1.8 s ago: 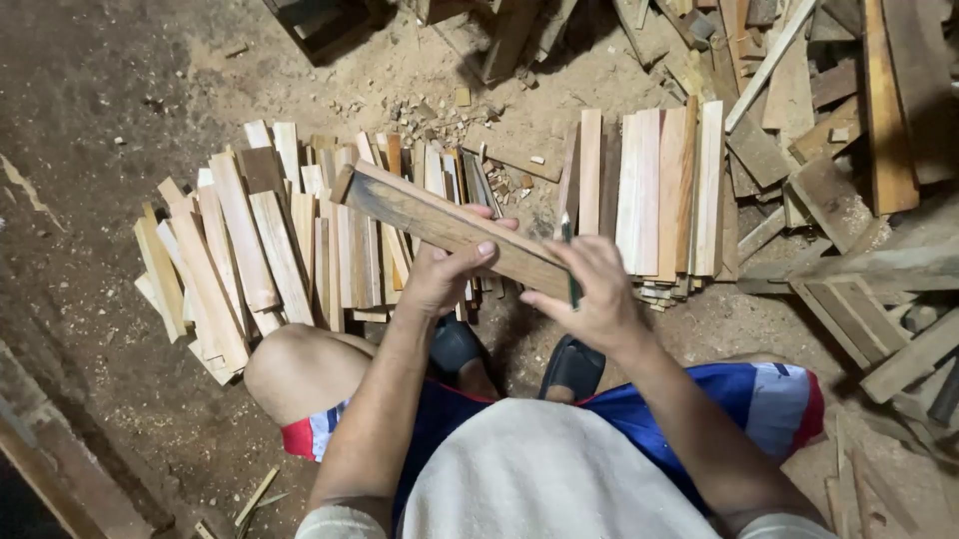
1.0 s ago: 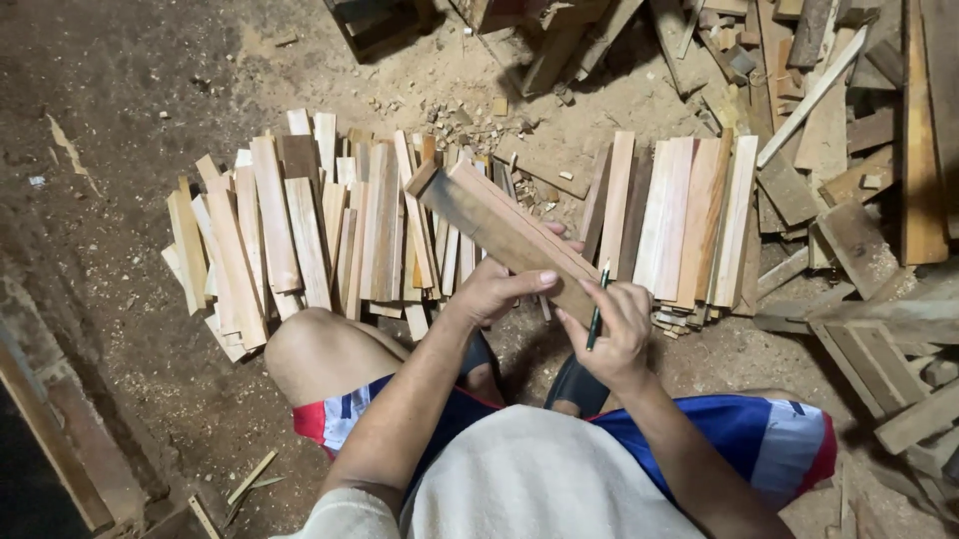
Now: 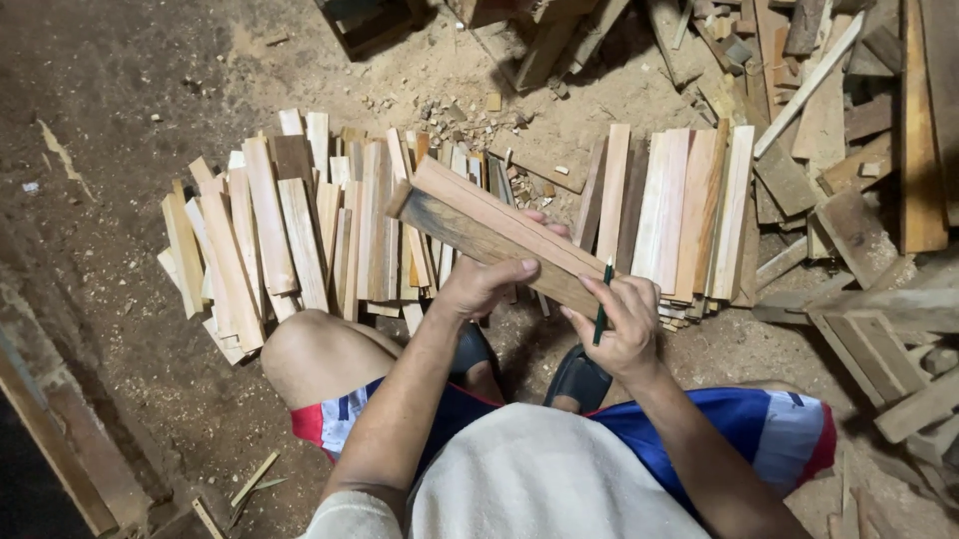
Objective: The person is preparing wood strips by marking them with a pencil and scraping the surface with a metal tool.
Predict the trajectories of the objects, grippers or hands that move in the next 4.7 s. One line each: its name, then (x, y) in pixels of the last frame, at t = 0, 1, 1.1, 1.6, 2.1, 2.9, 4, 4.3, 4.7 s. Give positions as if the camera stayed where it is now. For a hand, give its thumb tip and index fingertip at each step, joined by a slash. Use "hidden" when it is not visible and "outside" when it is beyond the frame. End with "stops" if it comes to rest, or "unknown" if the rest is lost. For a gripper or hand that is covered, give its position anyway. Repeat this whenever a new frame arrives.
dark wooden template with end block: (494, 255) (468, 240) (466, 242) (492, 256) (486, 253) (485, 252) (520, 243) (550, 239) (588, 249)
green pencil: (602, 304) (648, 292) (648, 293) (578, 263) (582, 262) (626, 262) (627, 280) (646, 272) (667, 264)
wide pinkish wood strip: (512, 225) (482, 212) (480, 213) (501, 220) (495, 220) (496, 220) (570, 198) (628, 210) (678, 192)
left hand: (538, 271)/(540, 215) (509, 259)/(506, 223) (511, 261)/(504, 223) (550, 317)/(548, 269) (550, 303)/(549, 274) (556, 290)/(540, 247) (563, 266)/(547, 232) (575, 266)/(558, 235) (606, 268)/(596, 248)
right hand: (567, 305)/(584, 277) (619, 268)/(619, 254) (616, 268)/(616, 255) (551, 241)/(532, 231) (552, 245)/(535, 250) (597, 238)/(580, 239) (599, 261)/(603, 254) (598, 273)/(636, 257) (650, 247)/(682, 234)

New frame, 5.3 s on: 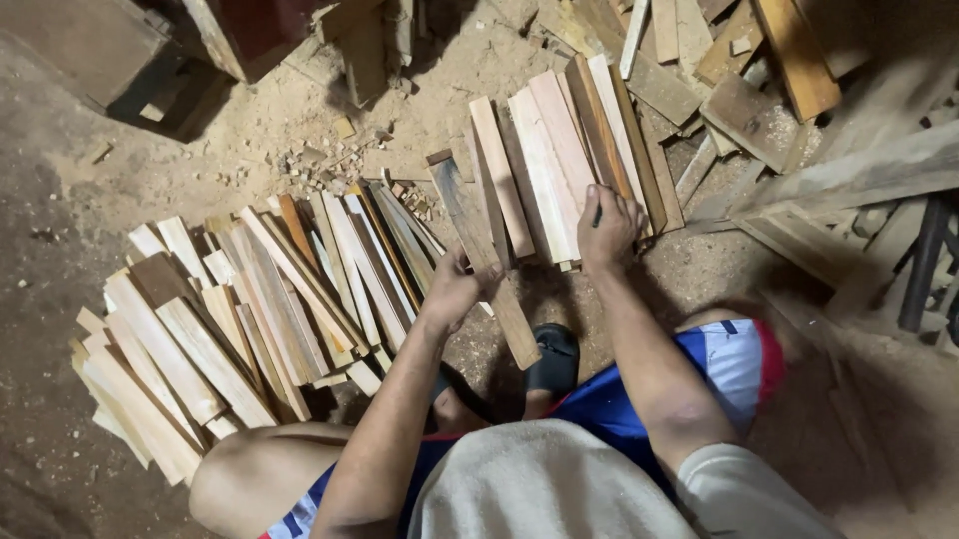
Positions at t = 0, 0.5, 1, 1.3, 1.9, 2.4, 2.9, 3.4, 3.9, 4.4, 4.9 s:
dark wooden template with end block: (484, 259) (391, 264) (386, 277) (385, 273) (445, 250) (523, 201) (379, 314) (366, 329) (344, 332) (449, 336) (444, 338)
green pencil: (596, 214) (467, 316) (457, 325) (455, 322) (502, 308) (581, 303) (494, 364) (486, 376) (572, 331) (434, 337) (440, 331)
narrow peach wood strip: hidden hidden (269, 268) (267, 284) (324, 316) (396, 294) (352, 343) (326, 358) (314, 360) (387, 311) (388, 326)
left hand: (503, 269)/(491, 254) (410, 275)/(404, 265) (345, 310)/(318, 318) (340, 306)/(336, 304) (396, 318)/(384, 282) (461, 284)/(453, 247) (460, 349)/(451, 303) (444, 357)/(430, 313) (393, 344)/(382, 301) (503, 385)/(502, 355) (495, 386)/(497, 364)
right hand: (589, 190)/(592, 191) (432, 338)/(443, 296) (420, 343)/(433, 306) (415, 341)/(432, 305) (466, 320)/(481, 291) (534, 307)/(568, 262) (462, 368)/(461, 340) (457, 373)/(456, 349) (558, 311)/(537, 287) (391, 319)/(375, 318) (394, 312)/(377, 317)

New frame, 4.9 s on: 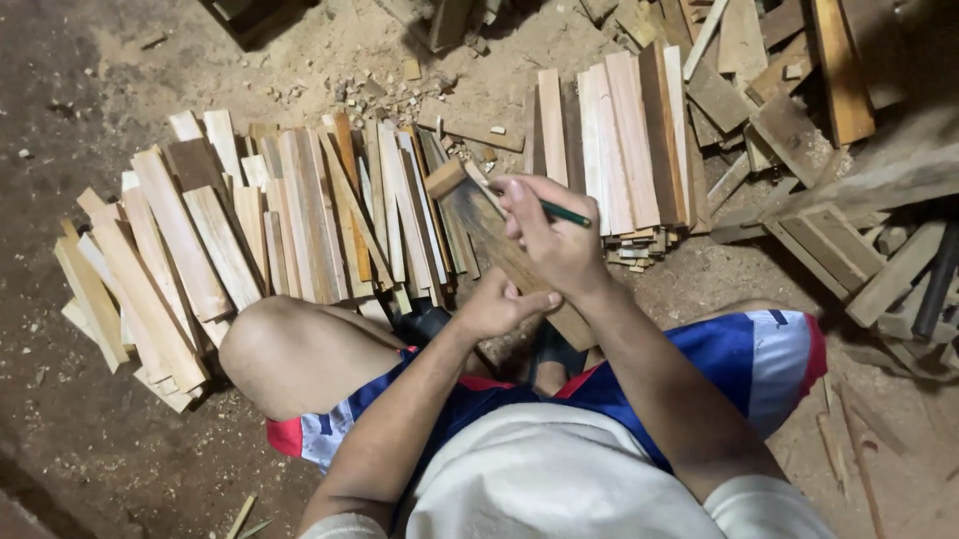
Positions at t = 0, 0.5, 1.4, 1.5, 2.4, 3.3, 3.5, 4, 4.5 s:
dark wooden template with end block: (509, 255) (428, 222) (491, 204) (491, 201) (530, 217) (450, 200) (449, 199) (481, 168) (430, 227)
green pencil: (545, 205) (587, 272) (586, 251) (607, 241) (642, 186) (510, 250) (509, 250) (538, 242) (519, 267)
narrow peach wood strip: (494, 199) (442, 204) (513, 167) (555, 154) (645, 119) (626, 141) stops
narrow cream wood strip: (355, 210) (355, 210) (355, 210) (355, 210) (355, 210) (346, 202) (352, 192) (413, 215) hidden
left hand: (549, 305)/(554, 286) (488, 250)/(479, 215) (521, 239)/(516, 220) (533, 232)/(522, 194) (552, 229)/(541, 216) (386, 259)/(364, 260) (388, 257)/(383, 255) (471, 240)/(458, 227) (489, 251)/(480, 224)
right hand: (512, 179)/(490, 185) (561, 260)/(548, 263) (559, 233)/(550, 229) (587, 219)/(581, 217) (627, 172)/(640, 162) (474, 267)/(489, 233) (477, 265)/(492, 233) (492, 257)/(515, 219) (488, 278)/(491, 242)

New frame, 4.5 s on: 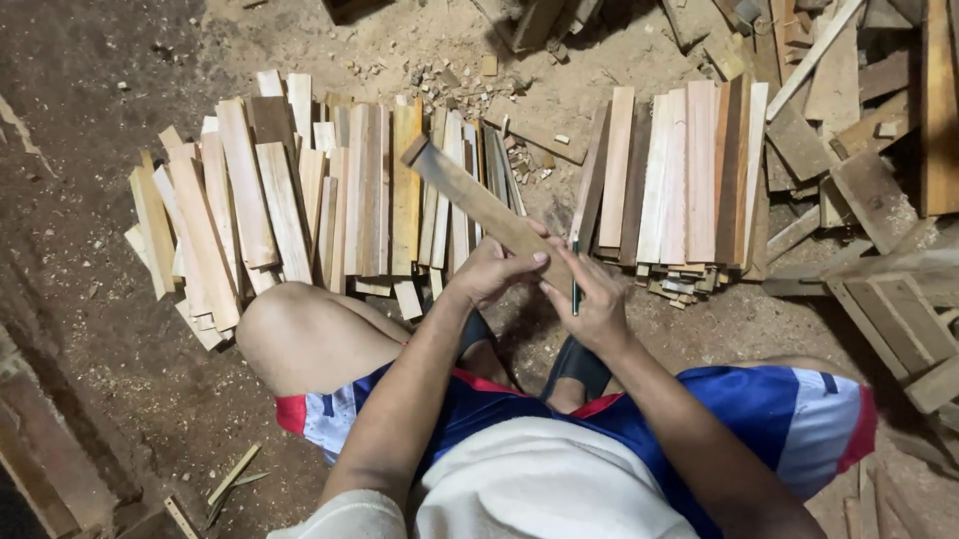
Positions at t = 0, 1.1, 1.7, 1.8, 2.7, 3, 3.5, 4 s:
dark wooden template with end block: (494, 220) (489, 226) (543, 272) (535, 263) (468, 203) (530, 245) (506, 231) (531, 212)
green pencil: (575, 277) (575, 284) (579, 231) (579, 242) (660, 290) (625, 262) (604, 270) (624, 271)
narrow cream wood strip: hidden (495, 206) (528, 201) (524, 209) (478, 189) (534, 216) (513, 211) (549, 182)
left hand: (550, 255)/(546, 226) (537, 249)/(533, 222) (566, 316)/(574, 288) (568, 306)/(575, 279) (511, 225)/(503, 192) (575, 287)/(578, 249) (554, 274)/(556, 234) (556, 239)/(545, 217)
right hand: (541, 282)/(552, 246) (549, 285)/(558, 261) (574, 201)/(544, 196) (568, 213)/(540, 213) (640, 264)/(623, 272) (596, 221)/(575, 224) (585, 244)/(563, 252) (599, 247)/(591, 247)

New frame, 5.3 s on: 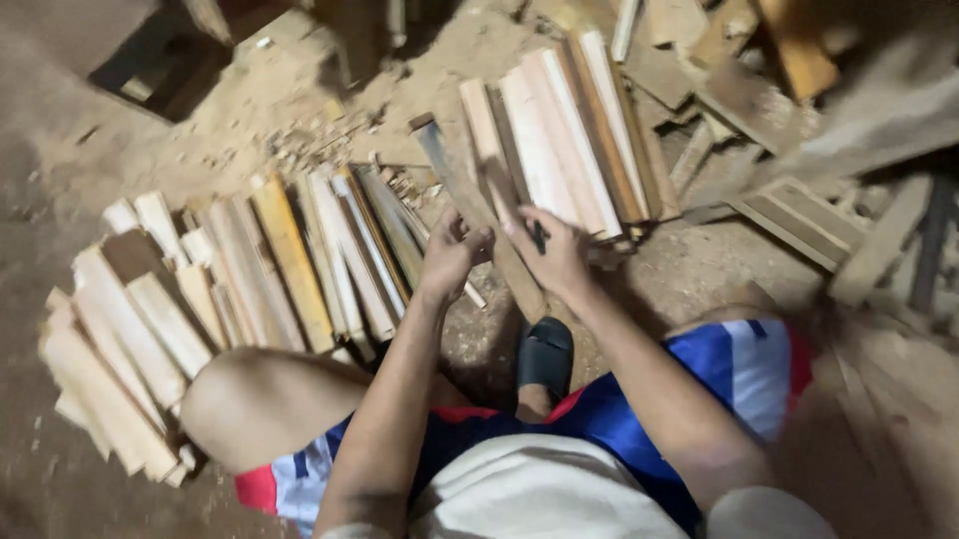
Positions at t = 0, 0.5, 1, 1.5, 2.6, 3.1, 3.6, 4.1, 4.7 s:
dark wooden template with end block: (481, 220) (409, 223) (388, 248) (397, 241) (364, 268) (358, 281) (410, 288) (383, 293) (317, 288)
green pencil: (536, 235) (477, 273) (455, 288) (464, 283) (467, 292) (468, 297) (475, 274) (486, 297) (523, 281)
narrow whitish wood strip: hidden (331, 242) (343, 239) (346, 244) hidden (355, 259) (406, 264) (384, 265) (326, 268)
left hand: (492, 230)/(483, 208) (388, 266)/(380, 265) (374, 304)/(373, 301) (377, 304)/(371, 302) (427, 286)/(418, 254) (412, 289)/(404, 261) (462, 316)/(454, 285) (446, 314)/(440, 277) (370, 288)/(360, 257)
right hand: (510, 228)/(519, 207) (441, 293)/(452, 263) (417, 313)/(427, 284) (426, 307)/(440, 278) (441, 307)/(436, 274) (442, 308)/(437, 281) (461, 254)/(438, 245) (460, 283)/(448, 288) (499, 275)/(494, 288)

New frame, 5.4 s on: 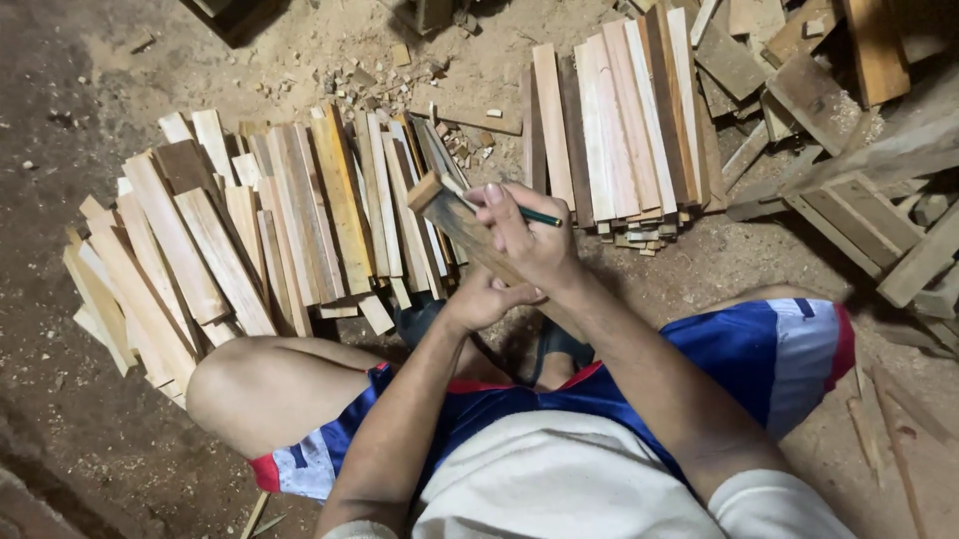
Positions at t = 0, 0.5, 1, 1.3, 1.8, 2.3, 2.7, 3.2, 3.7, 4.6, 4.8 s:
dark wooden template with end block: (499, 260) (453, 218) (560, 199) (605, 183) (590, 184) (482, 178) (461, 186) (458, 186) (464, 182) (478, 151) (463, 154)
green pencil: (518, 210) (562, 251) (672, 195) (688, 182) (677, 179) (544, 244) (520, 240) (518, 240) (521, 238) (539, 229) (536, 232)
narrow whitish wood strip: (468, 199) (451, 191) (646, 114) (690, 93) (685, 92) (654, 117) stops
narrow yellowish-tan wood strip: hidden hidden hidden hidden hidden hidden (367, 186) (367, 186) (367, 191) (399, 194) (403, 200)
left hand: (536, 301)/(537, 265) (505, 245)/(499, 210) (590, 217)/(576, 210) (626, 197)/(609, 183) (614, 194)/(598, 180) (506, 194)/(495, 184) (398, 248)/(382, 244) (386, 251)/(379, 247) (388, 254)/(388, 254) (443, 209)/(435, 187) (457, 219)/(450, 199)
right hand: (492, 189)/(474, 197) (531, 242)/(528, 228) (648, 183)/(666, 171) (676, 165)/(687, 156) (661, 167)/(686, 154) (506, 266)/(529, 222) (486, 251)/(500, 225) (478, 252)/(496, 227) (480, 251)/(498, 227) (492, 240)/(512, 204) (498, 244)/(514, 202)

